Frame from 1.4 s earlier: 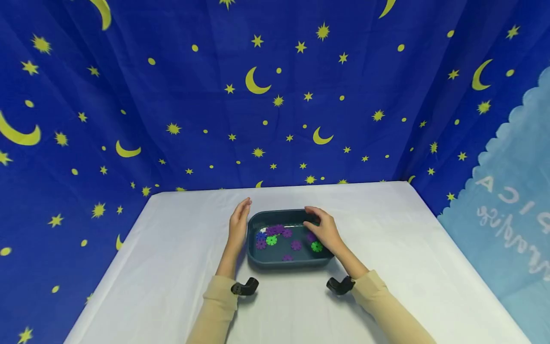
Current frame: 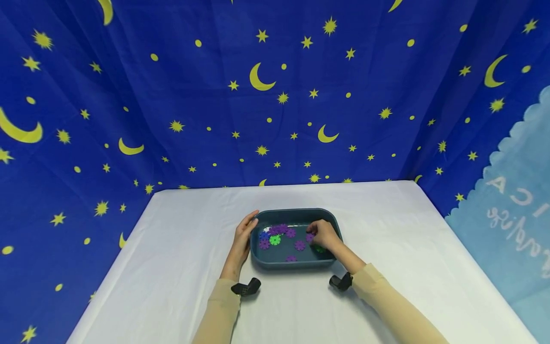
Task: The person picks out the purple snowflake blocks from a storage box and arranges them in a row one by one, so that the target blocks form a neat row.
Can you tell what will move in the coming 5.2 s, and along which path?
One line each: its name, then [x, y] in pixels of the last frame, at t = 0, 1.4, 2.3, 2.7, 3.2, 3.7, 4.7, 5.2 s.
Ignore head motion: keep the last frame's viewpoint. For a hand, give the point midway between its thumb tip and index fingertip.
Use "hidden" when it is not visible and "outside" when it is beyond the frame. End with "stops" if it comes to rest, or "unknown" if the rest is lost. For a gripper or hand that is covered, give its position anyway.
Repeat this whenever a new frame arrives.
purple snowflake block: [310, 237] [301, 231] [301, 234] [299, 233] [305, 227] [320, 220] [343, 222] [343, 228]
right hand: [307, 239] [303, 229] [299, 234] [298, 232] [304, 225] [319, 219] [342, 221] [342, 228]

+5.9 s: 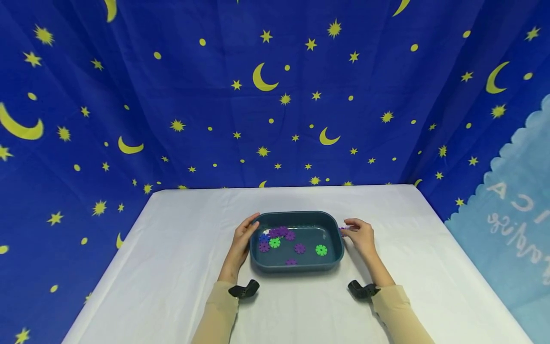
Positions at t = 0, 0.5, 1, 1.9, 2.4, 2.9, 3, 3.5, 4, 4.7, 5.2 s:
purple snowflake block: [300, 248] [300, 248] [300, 248] [300, 248] [298, 247] [297, 246] [297, 245] [297, 242] [306, 232] [338, 220] [351, 226]
right hand: [341, 226] [333, 216] [308, 223] [296, 245] [293, 248] [292, 246] [293, 246] [295, 239] [306, 226] [340, 216] [353, 223]

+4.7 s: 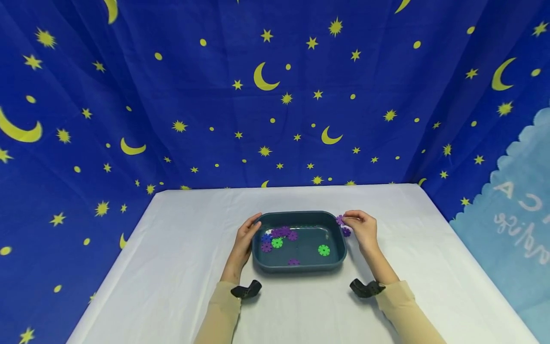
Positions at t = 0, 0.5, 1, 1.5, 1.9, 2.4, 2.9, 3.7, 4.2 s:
purple snowflake block: [340, 221] [354, 226] [356, 229] stops
right hand: [342, 217] [356, 223] [358, 226] [358, 227] [360, 223] [345, 216] [315, 211] [290, 221] [289, 230]

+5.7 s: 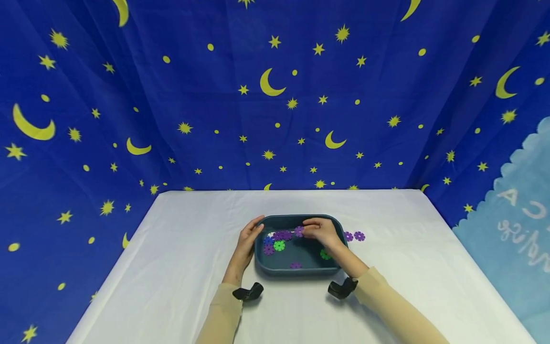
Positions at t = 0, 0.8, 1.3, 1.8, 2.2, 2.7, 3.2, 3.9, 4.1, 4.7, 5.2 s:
purple snowflake block: [299, 231] [341, 220] [365, 228] [371, 234] stops
right hand: [301, 228] [344, 217] [369, 225] [373, 230] [373, 231] [371, 221] [347, 216] [296, 238] [289, 250] [288, 267] [291, 260]

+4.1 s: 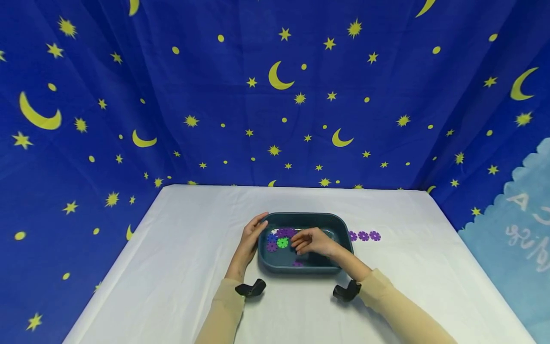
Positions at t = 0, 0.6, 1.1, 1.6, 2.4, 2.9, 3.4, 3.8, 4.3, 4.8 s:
purple snowflake block: [298, 264] [297, 264] [301, 261] [310, 242] [348, 224] [372, 222] [384, 230] [383, 233] [389, 235] [388, 235]
right hand: [293, 248] [292, 265] [295, 258] [308, 234] [348, 218] [375, 217] [384, 223] [385, 229] [393, 232] [389, 228]

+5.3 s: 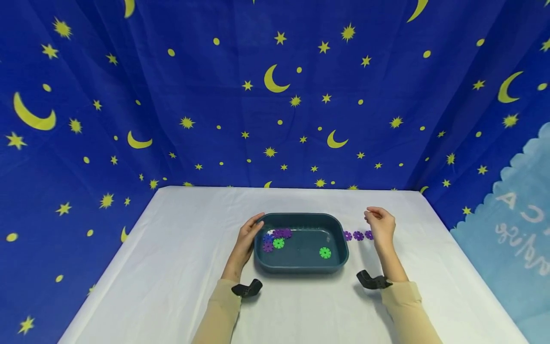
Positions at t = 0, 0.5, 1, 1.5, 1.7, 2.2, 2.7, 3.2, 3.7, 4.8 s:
purple snowflake block: [286, 233] [286, 233] [286, 233] [286, 233] [286, 233] [285, 233] [285, 231] [301, 224] [325, 216] [387, 218]
right hand: [364, 210] [327, 205] [298, 209] [287, 227] [287, 229] [284, 233] [287, 229] [303, 222] [327, 214] [391, 217]

